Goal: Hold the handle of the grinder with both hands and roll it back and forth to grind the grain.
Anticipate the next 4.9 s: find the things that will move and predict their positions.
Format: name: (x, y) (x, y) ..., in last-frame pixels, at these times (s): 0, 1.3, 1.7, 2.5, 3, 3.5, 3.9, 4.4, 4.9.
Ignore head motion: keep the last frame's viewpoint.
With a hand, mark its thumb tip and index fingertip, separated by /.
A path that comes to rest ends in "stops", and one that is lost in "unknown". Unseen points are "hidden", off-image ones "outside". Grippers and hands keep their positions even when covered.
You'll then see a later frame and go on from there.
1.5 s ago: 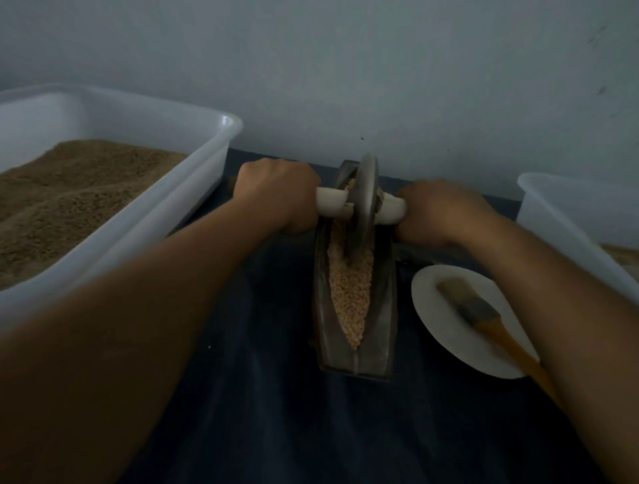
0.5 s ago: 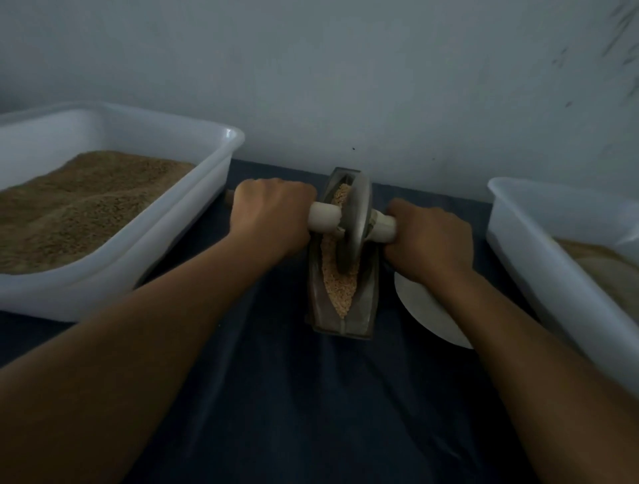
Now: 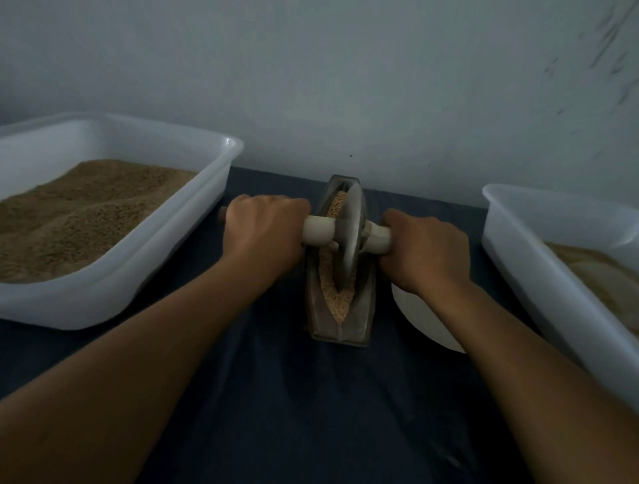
metal grinding wheel with axle handles: (349, 234) (343, 214) (350, 227) (352, 228) (353, 214) (351, 224) (350, 235) (353, 244) (354, 250)
left hand: (299, 238)/(297, 223) (302, 238)/(297, 220) (303, 237)/(299, 219) (300, 233)/(298, 217) (303, 216)/(300, 204) (299, 225)/(297, 211) (301, 236)/(298, 222) (293, 247)/(291, 230) (284, 250)/(285, 235)
right hand: (382, 248)/(391, 239) (373, 232)/(384, 227) (378, 248)/(377, 239) (380, 252)/(380, 242) (374, 245)/(378, 238) (377, 243)/(378, 236) (380, 249)/(384, 236) (385, 258)/(393, 245) (389, 267)/(400, 261)

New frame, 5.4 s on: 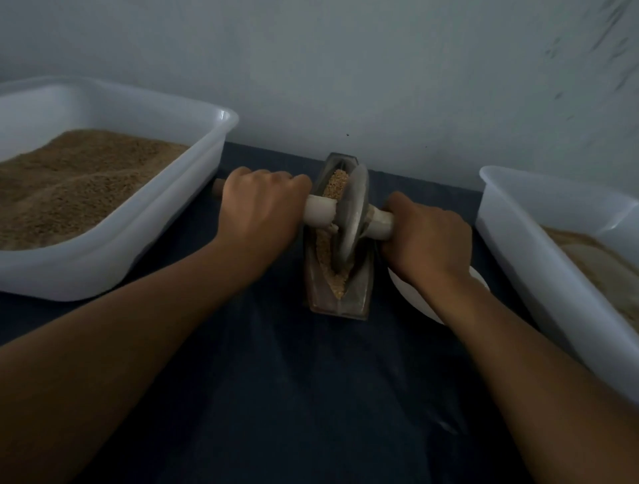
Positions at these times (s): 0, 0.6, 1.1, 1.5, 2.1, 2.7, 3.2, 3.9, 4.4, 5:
metal grinding wheel with axle handles: (352, 217) (350, 194) (349, 193) (348, 208) (350, 217) (351, 195) (347, 197) (349, 218) (349, 204) (349, 198)
left hand: (289, 214)/(291, 200) (293, 196)/(292, 181) (299, 192)/(293, 182) (301, 207)/(297, 194) (298, 214)/(296, 200) (298, 198)/(293, 184) (301, 199)/(294, 187) (301, 221)/(295, 200) (301, 204)/(299, 190) (301, 195)/(301, 178)
right hand: (386, 231)/(395, 226) (375, 214)/(381, 207) (373, 213)/(379, 211) (376, 222)/(380, 213) (381, 231)/(394, 228) (368, 222)/(373, 212) (372, 219)/(376, 212) (380, 237)/(392, 228) (377, 225)/(380, 215) (371, 222)/(377, 215)

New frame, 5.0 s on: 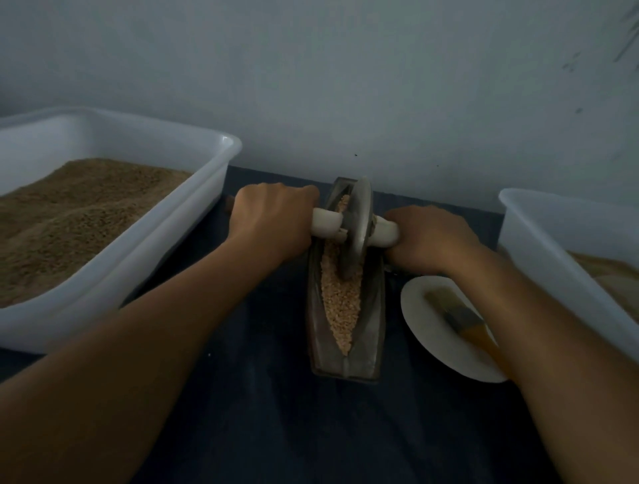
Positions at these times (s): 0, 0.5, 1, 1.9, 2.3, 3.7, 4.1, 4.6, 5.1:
metal grinding wheel with axle handles: (357, 228) (360, 239) (359, 253) (355, 226) (354, 241) (355, 218) (355, 229) (357, 250) (357, 232)
left hand: (306, 225)/(305, 206) (308, 242)/(304, 221) (305, 258)/(302, 234) (305, 227)/(306, 214) (303, 245)/(301, 226) (306, 232)/(304, 212) (303, 234)/(302, 218) (304, 249)/(297, 235) (304, 236)/(301, 220)
right hand: (381, 252)/(388, 245) (387, 264)/(393, 253) (388, 274)/(400, 258) (381, 249)/(386, 241) (385, 256)/(394, 247) (381, 259)/(392, 252) (382, 255)/(388, 249) (390, 265)/(406, 262) (386, 255)/(393, 246)

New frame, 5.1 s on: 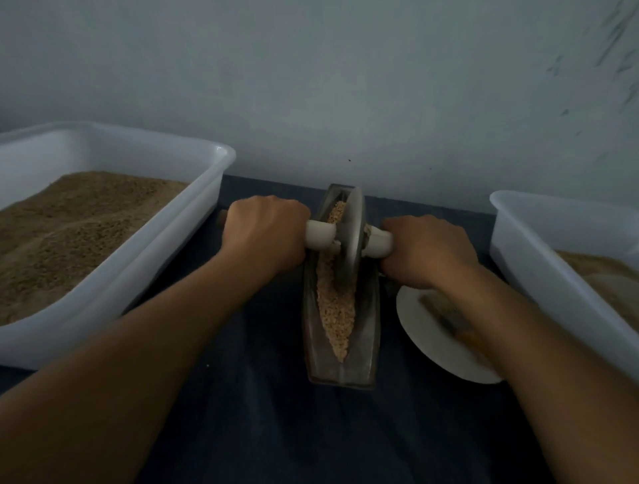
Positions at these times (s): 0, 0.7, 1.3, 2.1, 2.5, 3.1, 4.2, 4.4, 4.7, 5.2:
metal grinding wheel with axle handles: (351, 239) (354, 229) (355, 251) (352, 271) (353, 252) (349, 233) (353, 249) (350, 239) (350, 229) (352, 246)
left hand: (299, 243)/(296, 228) (301, 233)/(297, 220) (299, 254)/(298, 232) (293, 276)/(285, 257) (302, 253)/(298, 236) (303, 232)/(302, 221) (301, 249)/(299, 231) (298, 239)/(299, 225) (299, 231)/(298, 216) (302, 249)/(295, 231)
right hand: (381, 260)/(388, 251) (373, 253)/(376, 244) (382, 264)/(391, 256) (392, 286)/(400, 275) (381, 265)/(391, 257) (376, 255)/(377, 246) (382, 267)/(389, 253) (378, 259)/(383, 248) (373, 252)/(378, 246) (381, 262)/(385, 252)

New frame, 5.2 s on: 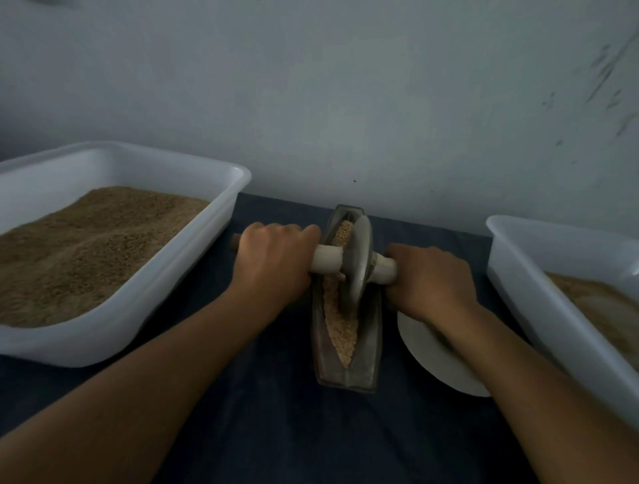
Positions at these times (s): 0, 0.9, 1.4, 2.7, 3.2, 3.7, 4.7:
metal grinding wheel with axle handles: (356, 263) (355, 260) (355, 245) (354, 256) (352, 244) (355, 255) (353, 256)
left hand: (310, 264)/(305, 248) (308, 261)/(306, 248) (310, 246)/(308, 236) (307, 255)/(304, 244) (310, 249)/(308, 237) (310, 254)/(308, 244) (307, 256)/(305, 241)
right hand: (384, 279)/(388, 270) (385, 280)/(389, 270) (375, 268)/(378, 262) (384, 275)/(391, 270) (376, 268)/(386, 265) (382, 269)/(387, 262) (384, 274)/(387, 267)

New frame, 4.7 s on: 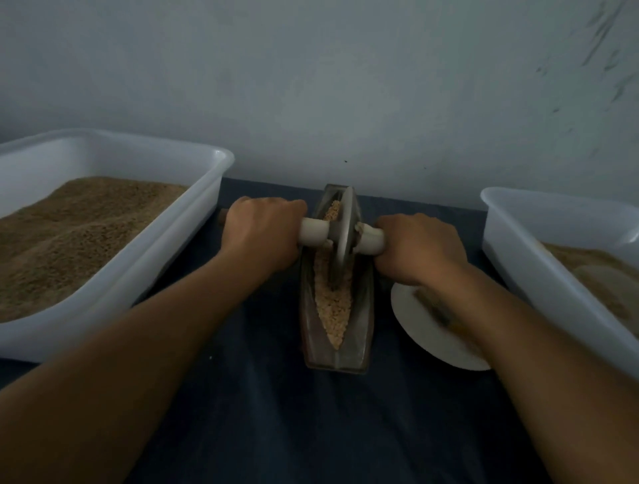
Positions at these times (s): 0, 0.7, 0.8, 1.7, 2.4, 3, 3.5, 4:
metal grinding wheel with axle handles: (343, 236) (343, 225) (346, 229) (344, 247) (345, 228) (343, 259) (346, 266) (347, 237)
left hand: (297, 238)/(293, 223) (297, 231)/(293, 217) (299, 233)/(296, 218) (295, 250)/(289, 237) (296, 231)/(295, 218) (292, 264)/(287, 250) (289, 263)/(283, 252) (296, 243)/(292, 229)
right hand: (376, 253)/(379, 245) (370, 240)/(377, 238) (372, 246)/(377, 240) (378, 254)/(385, 248) (373, 242)/(376, 235) (387, 267)/(394, 266) (386, 274)/(393, 269) (377, 255)/(381, 244)

